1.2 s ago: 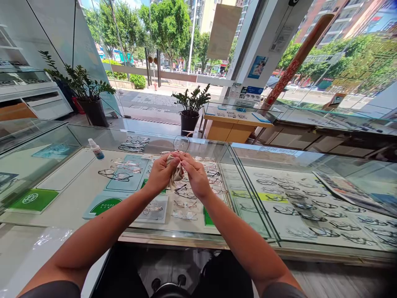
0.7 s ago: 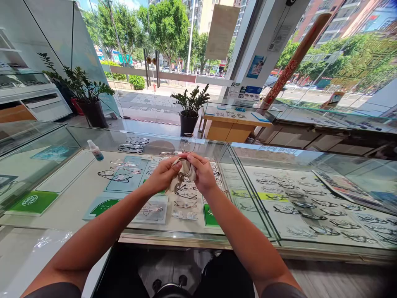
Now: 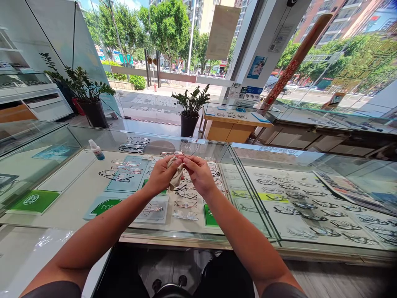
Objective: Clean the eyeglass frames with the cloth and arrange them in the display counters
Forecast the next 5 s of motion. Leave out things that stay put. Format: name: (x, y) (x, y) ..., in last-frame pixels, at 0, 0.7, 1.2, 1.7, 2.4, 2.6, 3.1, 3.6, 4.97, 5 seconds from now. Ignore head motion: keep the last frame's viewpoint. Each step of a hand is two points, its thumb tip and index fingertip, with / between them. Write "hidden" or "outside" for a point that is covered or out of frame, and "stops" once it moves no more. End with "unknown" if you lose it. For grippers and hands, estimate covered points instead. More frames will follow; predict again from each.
beige cleaning cloth: (176, 171) (173, 170) (169, 168) (175, 167) (175, 166) (174, 158) (174, 161) (170, 168) (170, 172) (171, 172)
thin rose-gold wire eyeglasses: (182, 155) (185, 154) (178, 160) (182, 159) (180, 158) (179, 156) (179, 156) (175, 161) stops
left hand: (183, 159)/(186, 159) (173, 148)/(175, 161) (171, 144)/(177, 153) (177, 152)/(178, 155) (181, 160)/(182, 156) (181, 159)/(181, 154) (181, 159)/(179, 153) (180, 157)/(175, 160) (175, 150)/(173, 160) (174, 149)/(173, 159)
right hand: (183, 159)/(179, 158) (192, 154)/(189, 159) (180, 164)/(180, 169) (184, 161)/(183, 166) (180, 163)/(181, 168) (179, 162)/(179, 166) (178, 162)/(179, 167) (173, 169)/(174, 172) (176, 167)/(175, 172) (176, 167)/(175, 171)

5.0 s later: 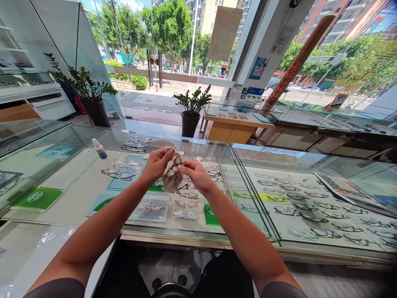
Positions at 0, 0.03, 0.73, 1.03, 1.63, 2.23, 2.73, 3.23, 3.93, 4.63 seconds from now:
beige cleaning cloth: (172, 171) (173, 171) (178, 161) (182, 161) (185, 162) (183, 172) (185, 171) (186, 168) (181, 169) (184, 166)
thin rose-gold wire eyeglasses: (177, 162) (178, 162) (192, 155) (198, 151) (198, 151) (189, 153) stops
left hand: (177, 150)/(175, 159) (176, 149)/(175, 159) (168, 143)/(172, 149) (169, 144)/(173, 150) (174, 147)/(178, 153) (183, 157)/(181, 169) (190, 170)/(189, 166) (192, 169)/(192, 165) (180, 155)/(185, 160) (191, 169)/(190, 162)
right hand: (178, 166)/(177, 171) (178, 166)/(177, 170) (196, 152)/(194, 157) (203, 147)/(200, 152) (204, 147)/(200, 150) (192, 154)/(189, 156) (191, 153)/(188, 157) (190, 154)/(187, 158) (185, 157)/(180, 157) (190, 154)/(186, 155)

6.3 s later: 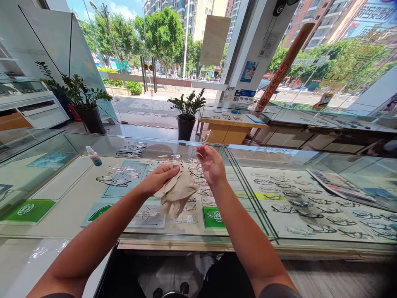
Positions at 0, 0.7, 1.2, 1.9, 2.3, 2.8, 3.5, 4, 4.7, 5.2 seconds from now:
thin rose-gold wire eyeglasses: (203, 145) (196, 154) (184, 154) (180, 162) (179, 162) (179, 164) (175, 111) (177, 104) (180, 97) (180, 98)
right hand: (204, 147)/(202, 147) (199, 151)/(197, 154) (193, 156)/(192, 160) (187, 165)/(187, 170) (183, 168)/(185, 174) (183, 168)/(184, 175) (194, 138)/(206, 102) (196, 127)/(210, 92) (205, 116)/(211, 85) (205, 117)/(208, 93)

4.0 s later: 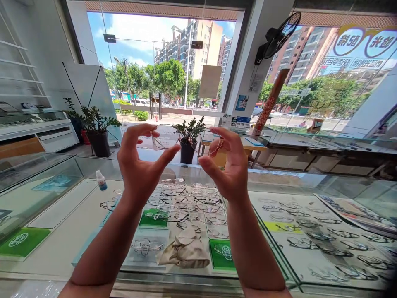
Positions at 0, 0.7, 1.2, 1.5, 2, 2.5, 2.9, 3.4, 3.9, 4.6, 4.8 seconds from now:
thin rose-gold wire eyeglasses: (184, 140) (186, 134) (186, 135) (186, 135) (187, 133) (189, 134) (190, 134) (190, 136) (194, 137) stops
left hand: (181, 147)/(156, 130) (182, 146)/(163, 127) (183, 147)/(163, 127) (180, 148)/(162, 126) (182, 145)/(164, 124) (183, 145)/(163, 124) (184, 145)/(161, 125) (186, 152)/(159, 125) (189, 152)/(163, 126) (194, 154)/(167, 133) (194, 155)/(166, 131)
right hand: (200, 157)/(209, 131) (207, 148)/(210, 125) (207, 149)/(208, 130) (207, 150)/(210, 130) (208, 149)/(213, 130) (207, 149)/(214, 125) (205, 149)/(218, 126) (227, 142)/(219, 134) (227, 140)/(225, 134) (223, 136)/(221, 134) (220, 138)/(216, 134)

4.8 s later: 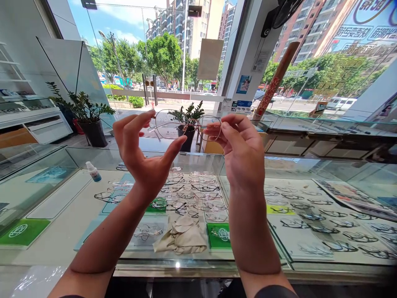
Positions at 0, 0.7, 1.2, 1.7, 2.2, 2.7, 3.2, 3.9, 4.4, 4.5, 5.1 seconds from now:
thin rose-gold wire eyeglasses: (188, 125) (184, 126) (186, 144) (189, 136) (183, 133) (181, 136) (143, 163) (128, 171) (127, 170) (131, 167) (131, 167)
left hand: (189, 143)/(154, 114) (174, 134)/(154, 108) (187, 154)/(173, 113) (180, 139)/(167, 112) (192, 139)/(188, 144) (176, 141)/(174, 144) (135, 159)/(134, 160) (126, 173)/(126, 174) (127, 172)/(125, 173) (127, 171)/(128, 172) (129, 172)/(132, 173)
right hand: (220, 121)/(215, 117) (213, 127)/(210, 119) (191, 141)/(189, 147) (193, 138)/(192, 142) (189, 140)/(187, 141) (183, 148)/(182, 147) (191, 156)/(196, 160) (184, 159)/(191, 166) (181, 160)/(189, 168) stops

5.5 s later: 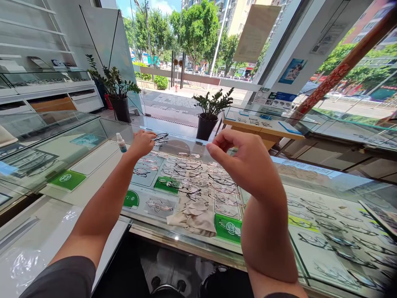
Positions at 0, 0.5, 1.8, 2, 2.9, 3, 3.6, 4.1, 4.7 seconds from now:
dark-framed eyeglasses: (158, 137) (197, 143) (197, 161) (196, 161) (194, 156) (194, 156) (195, 159) (193, 155) (190, 151)
left hand: (152, 142)/(157, 139) (189, 155)/(200, 142) (197, 163)/(190, 164) (198, 165)/(190, 165) (195, 159)/(188, 160) (196, 160)/(188, 160) (197, 162)/(191, 164) (195, 159)/(190, 162) (193, 156)/(187, 157)
right hand: (208, 146)/(215, 156) (197, 148)/(199, 152) (199, 160)/(201, 168) (198, 160)/(201, 167) (216, 153)/(214, 156) (217, 152)/(215, 155) (202, 158)/(210, 148) (207, 162)/(206, 148) (195, 167)/(193, 157)

